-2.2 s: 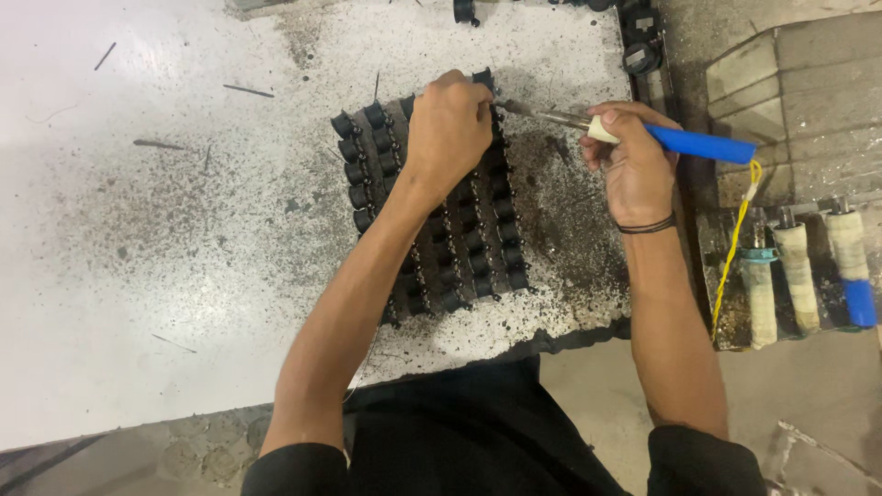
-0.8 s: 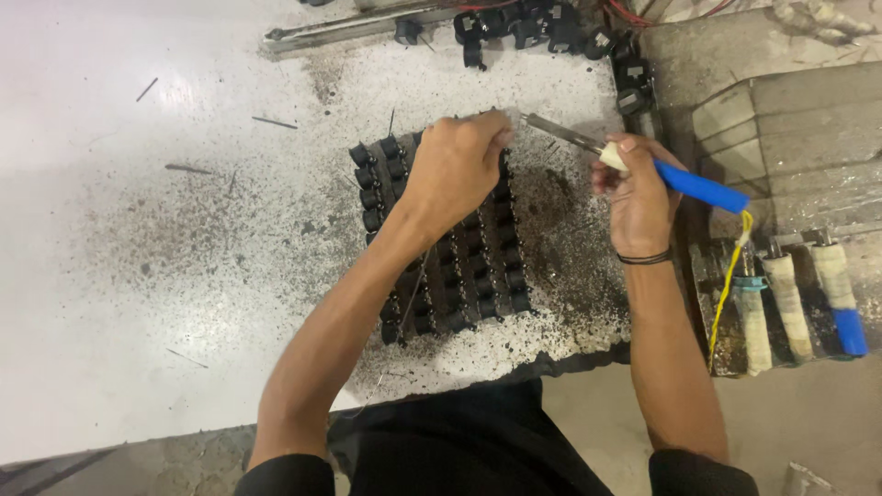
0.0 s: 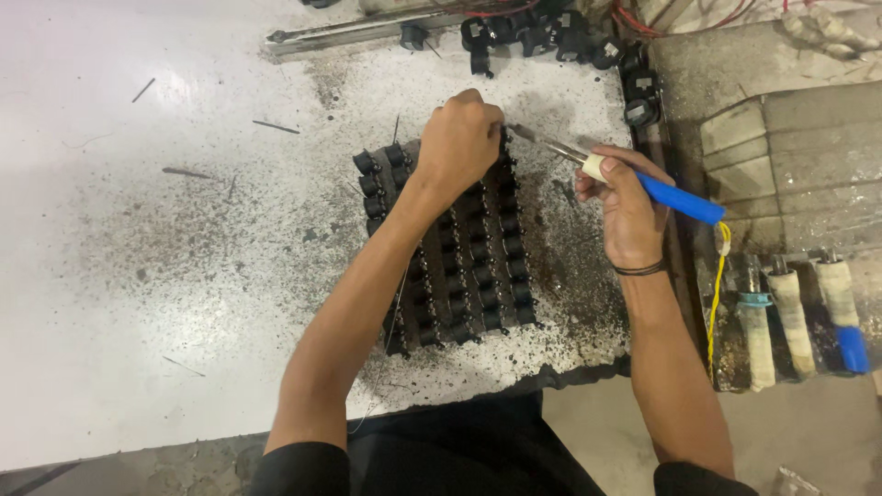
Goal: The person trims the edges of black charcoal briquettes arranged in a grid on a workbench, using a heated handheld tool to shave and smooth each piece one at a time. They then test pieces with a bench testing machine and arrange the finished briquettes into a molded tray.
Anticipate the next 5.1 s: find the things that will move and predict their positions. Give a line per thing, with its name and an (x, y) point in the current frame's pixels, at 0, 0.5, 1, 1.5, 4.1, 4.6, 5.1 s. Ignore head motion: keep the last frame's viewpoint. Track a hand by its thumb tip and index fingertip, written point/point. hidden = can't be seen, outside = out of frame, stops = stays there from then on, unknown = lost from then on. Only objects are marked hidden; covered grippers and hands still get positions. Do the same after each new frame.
blue-handled soldering iron: (619, 176) (621, 175) (620, 177) (615, 177) outside stops
white two-pronged test probe with red cable: (831, 34) (831, 34) (831, 34) (831, 34) outside outside hidden
right hand: (610, 164)/(600, 153) (612, 161)/(599, 153) (614, 161)/(602, 151) (610, 163)/(598, 153) outside unknown

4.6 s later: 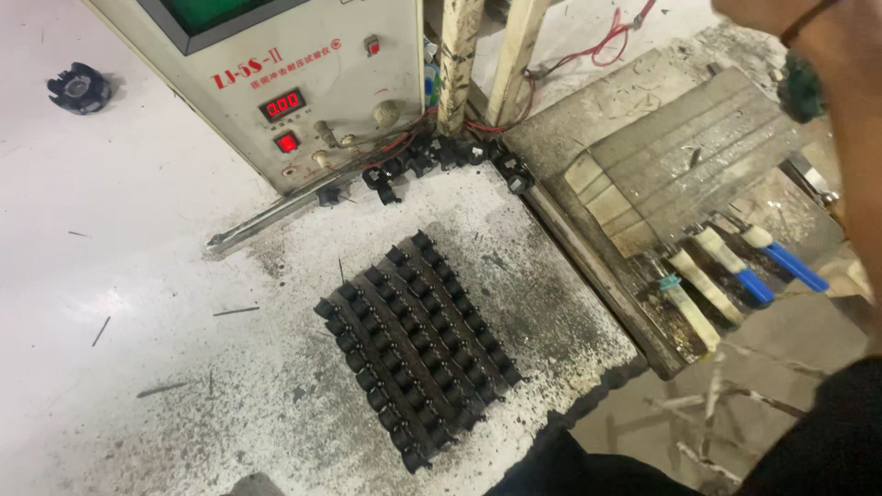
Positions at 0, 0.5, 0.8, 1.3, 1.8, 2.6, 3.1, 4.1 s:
white two-pronged test probe with red cable: (702, 91) outside (604, 285) (581, 333) (563, 344) (566, 323) (545, 328) (528, 309)

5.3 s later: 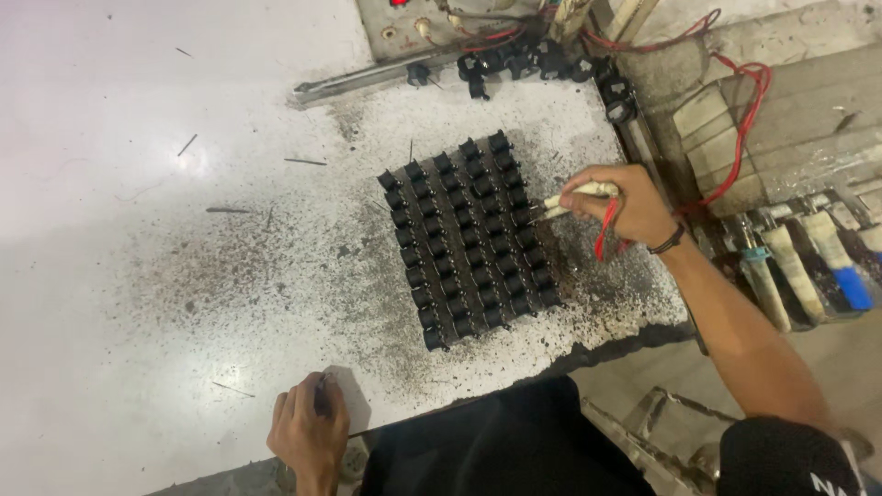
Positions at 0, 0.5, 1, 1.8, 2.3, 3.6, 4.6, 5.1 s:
white two-pronged test probe with red cable: (571, 198) (570, 178) (561, 157) (547, 114) (532, 119) (534, 155) (534, 184) (540, 208)
small black briquette-like piece: (498, 142) (498, 142) (498, 142) (499, 141) (476, 130) stops
right hand: (569, 204)/(566, 192) (565, 180)/(564, 171) (558, 162)/(555, 155) (535, 117)/(534, 111) (524, 126)/(525, 115) (527, 162)/(527, 149) (532, 194)/(530, 180) (534, 215)/(533, 201)

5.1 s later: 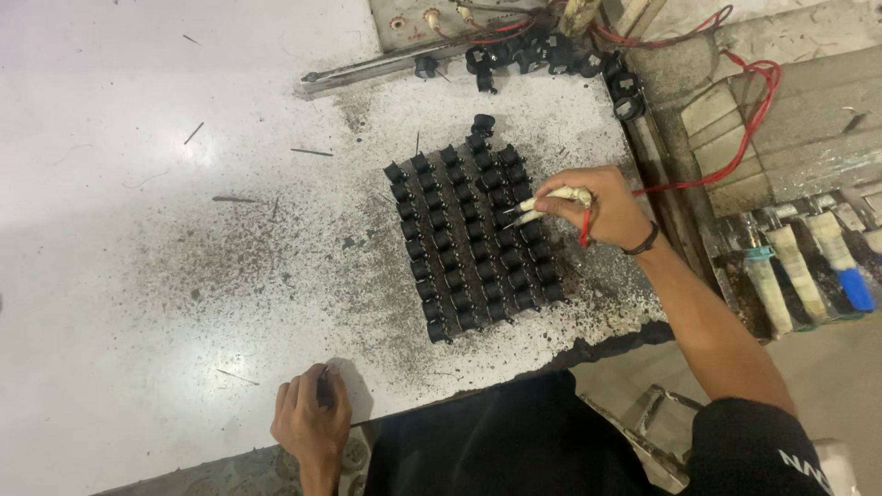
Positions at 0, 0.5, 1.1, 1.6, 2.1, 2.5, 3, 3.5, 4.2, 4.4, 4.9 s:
white two-pronged test probe with red cable: (546, 203) (547, 203) (552, 224) (556, 242) (574, 265) (580, 281) (570, 284) (544, 295) (549, 255) (532, 252) (525, 232)
left hand: (330, 370)/(324, 368) (328, 371)/(323, 368) (357, 381)/(355, 376) (357, 369)/(355, 367) (357, 365)/(355, 364) (357, 365)/(355, 366) (355, 372)/(353, 374) (354, 377)/(352, 381) (316, 440)/(321, 438) (282, 399)/(282, 402) (321, 370)/(307, 385)
right hand: (540, 209)/(539, 195) (538, 211)/(536, 199) (544, 230)/(544, 217) (549, 250)/(547, 238) (567, 275)/(566, 259) (572, 290)/(571, 272) (565, 298)/(563, 281) (539, 309)/(534, 290) (543, 268)/(541, 254) (527, 260)/(526, 247) (517, 237)/(515, 224)

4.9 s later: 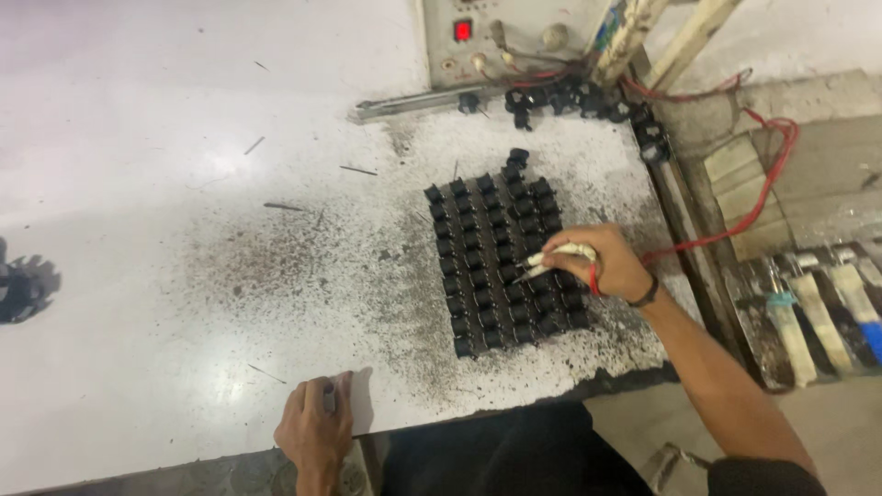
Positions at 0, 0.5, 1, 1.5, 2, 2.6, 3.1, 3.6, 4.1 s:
white two-pronged test probe with red cable: (553, 258) (547, 237) (554, 221) (546, 209) (539, 189) (537, 165) (525, 163) (498, 164) (504, 185)
right hand: (545, 262)/(543, 250) (544, 244)/(544, 233) (545, 232)/(545, 219) (541, 217)/(540, 204) (535, 195)/(534, 183) (527, 174)/(527, 162) (513, 171)/(513, 162) (483, 171)/(485, 160) (497, 191)/(498, 183)

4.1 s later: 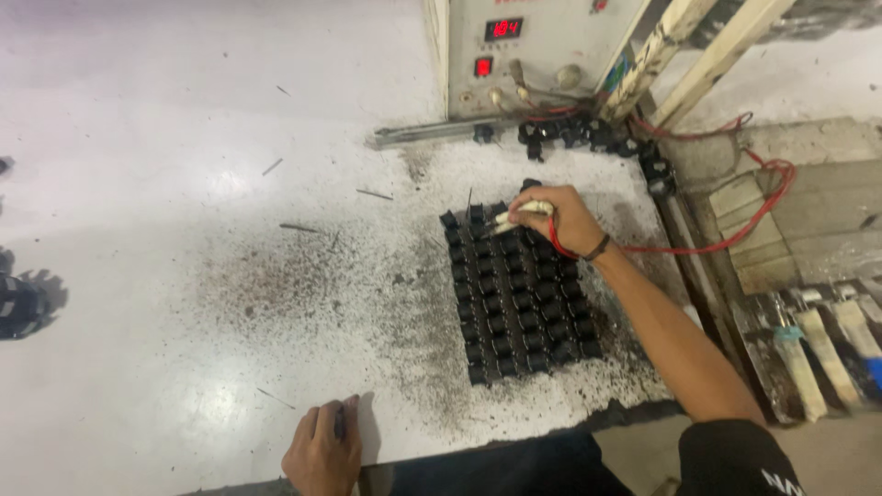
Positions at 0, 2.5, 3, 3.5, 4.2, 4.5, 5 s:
white two-pronged test probe with red cable: (518, 214) (518, 218) (519, 217) (519, 216) (531, 234) (522, 234) (517, 230)
right hand: (512, 219)/(512, 212) (511, 223)/(512, 215) (506, 224)/(507, 214) (506, 221)/(507, 213) (525, 240)/(527, 229) (517, 239)/(516, 231) (511, 236)/(509, 226)

